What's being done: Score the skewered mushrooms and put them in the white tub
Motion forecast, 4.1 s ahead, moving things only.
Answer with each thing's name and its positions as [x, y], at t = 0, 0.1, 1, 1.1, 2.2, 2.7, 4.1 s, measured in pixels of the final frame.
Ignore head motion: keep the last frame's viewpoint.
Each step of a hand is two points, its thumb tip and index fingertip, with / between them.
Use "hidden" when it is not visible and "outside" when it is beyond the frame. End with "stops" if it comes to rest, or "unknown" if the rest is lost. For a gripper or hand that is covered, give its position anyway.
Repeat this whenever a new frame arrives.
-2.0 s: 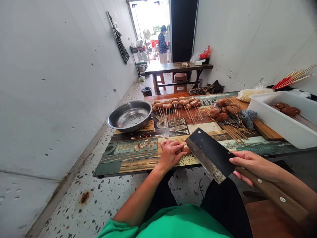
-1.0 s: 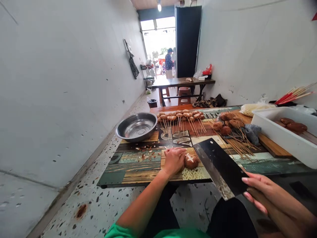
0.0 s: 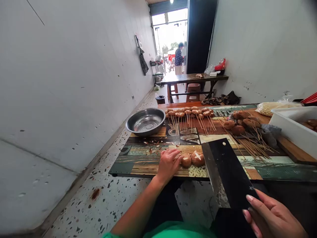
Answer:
black cleaver with wooden handle: [232, 180] [231, 177] [213, 182] [214, 182] hidden [207, 188] [221, 183]
left hand: [179, 154]/[180, 151] [178, 154]/[180, 152] [186, 163]/[186, 156] [187, 163]/[186, 157] [186, 166]/[187, 164] [185, 167]/[187, 162] [192, 168]/[189, 161]
right hand: [242, 190]/[246, 206] [240, 191]/[245, 207] [223, 195]/[228, 214] [222, 198]/[229, 217] unknown

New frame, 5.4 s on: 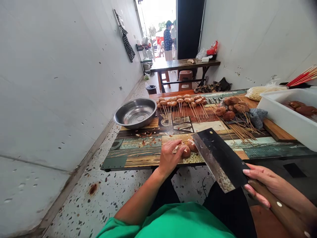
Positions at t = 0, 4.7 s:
black cleaver with wooden handle: [224, 164] [235, 169]
left hand: [184, 147]/[183, 141] [184, 151]/[191, 144]
right hand: [242, 165]/[248, 178] [248, 183]/[251, 198]

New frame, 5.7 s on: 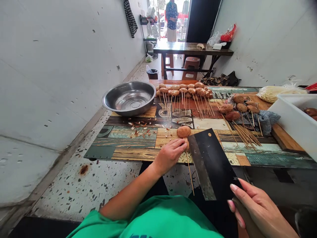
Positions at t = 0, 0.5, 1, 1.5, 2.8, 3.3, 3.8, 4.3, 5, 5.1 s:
black cleaver with wooden handle: [216, 169] [220, 169] [224, 169] [229, 169] [230, 171] [213, 172] [213, 175] [210, 174] [215, 169] [233, 173]
left hand: [183, 150]/[189, 145] [190, 152]/[193, 147] [195, 152]/[193, 145] [192, 152]/[195, 145] [192, 152]/[192, 145] [190, 152]/[193, 150] [190, 154]/[195, 147] [188, 153]/[195, 148] [193, 153]/[193, 147] [195, 153]/[193, 146]

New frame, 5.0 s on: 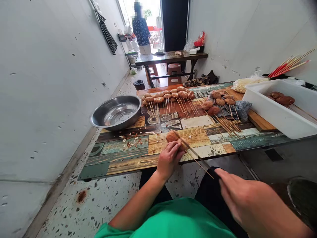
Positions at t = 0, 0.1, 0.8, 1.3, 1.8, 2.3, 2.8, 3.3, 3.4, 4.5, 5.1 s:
black cleaver with wooden handle: [201, 161] [213, 160] [227, 167] [223, 162] [220, 158] [205, 144] [200, 143] [196, 139] [200, 141] [192, 150] [192, 150]
left hand: [183, 151]/[182, 146] [184, 151]/[182, 144] [179, 139]/[179, 143] [152, 134]/[151, 131] [184, 148]/[175, 136] [171, 141]/[170, 135] [171, 140]/[172, 134] [171, 140]/[173, 134] [171, 140]/[173, 134] [172, 142]/[175, 138] [173, 143]/[177, 140]
right hand: [226, 178]/[214, 171] [234, 178]/[223, 173] [245, 189]/[234, 183] unknown

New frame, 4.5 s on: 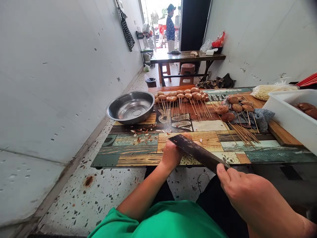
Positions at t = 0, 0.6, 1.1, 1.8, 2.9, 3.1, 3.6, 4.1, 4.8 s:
black cleaver with wooden handle: [204, 155] [205, 155] [199, 152] [209, 146] [235, 169] [234, 170] [227, 169] [226, 167] [212, 162]
skewer of two brown mushrooms: [188, 139] [189, 140] [189, 139] [191, 144] [192, 145] [193, 143] [193, 144] [193, 145] [191, 143]
left hand: [181, 144]/[186, 140] [183, 144]/[187, 142] [180, 146]/[185, 140] [185, 141]/[185, 139] [193, 154]/[200, 141] [198, 153]/[197, 142] [194, 148]/[193, 142] [194, 148]/[194, 143] [193, 148]/[192, 145]
right hand: [239, 182]/[220, 168] [237, 182]/[219, 169] [226, 172]/[213, 163] [226, 158]/[218, 160] [252, 190]/[250, 205] [251, 191]/[251, 210] [242, 182]/[247, 199] [238, 176]/[244, 189] [241, 192]/[228, 180]

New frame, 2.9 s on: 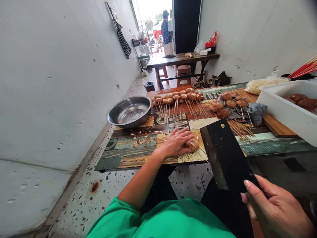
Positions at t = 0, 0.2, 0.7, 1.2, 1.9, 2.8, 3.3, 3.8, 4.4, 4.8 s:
black cleaver with wooden handle: [228, 161] [227, 162] [221, 162] [220, 160] [206, 156] [207, 162] [196, 150] [221, 157] [220, 158] [224, 158]
left hand: [190, 151]/[195, 138] [195, 150]/[193, 140] [190, 145]/[190, 140] [190, 145]/[191, 141] [190, 146]/[189, 143] [189, 147]/[191, 144] [188, 146]/[188, 144] [191, 145]/[190, 140] stops
right hand: [243, 179]/[243, 195] [242, 180]/[244, 199] [234, 173]/[241, 189] [230, 168]/[238, 180] [234, 183]/[223, 173] [217, 181]/[210, 166] [226, 178]/[214, 165] [231, 168]/[242, 179] [231, 169]/[241, 176] [235, 165]/[244, 171]

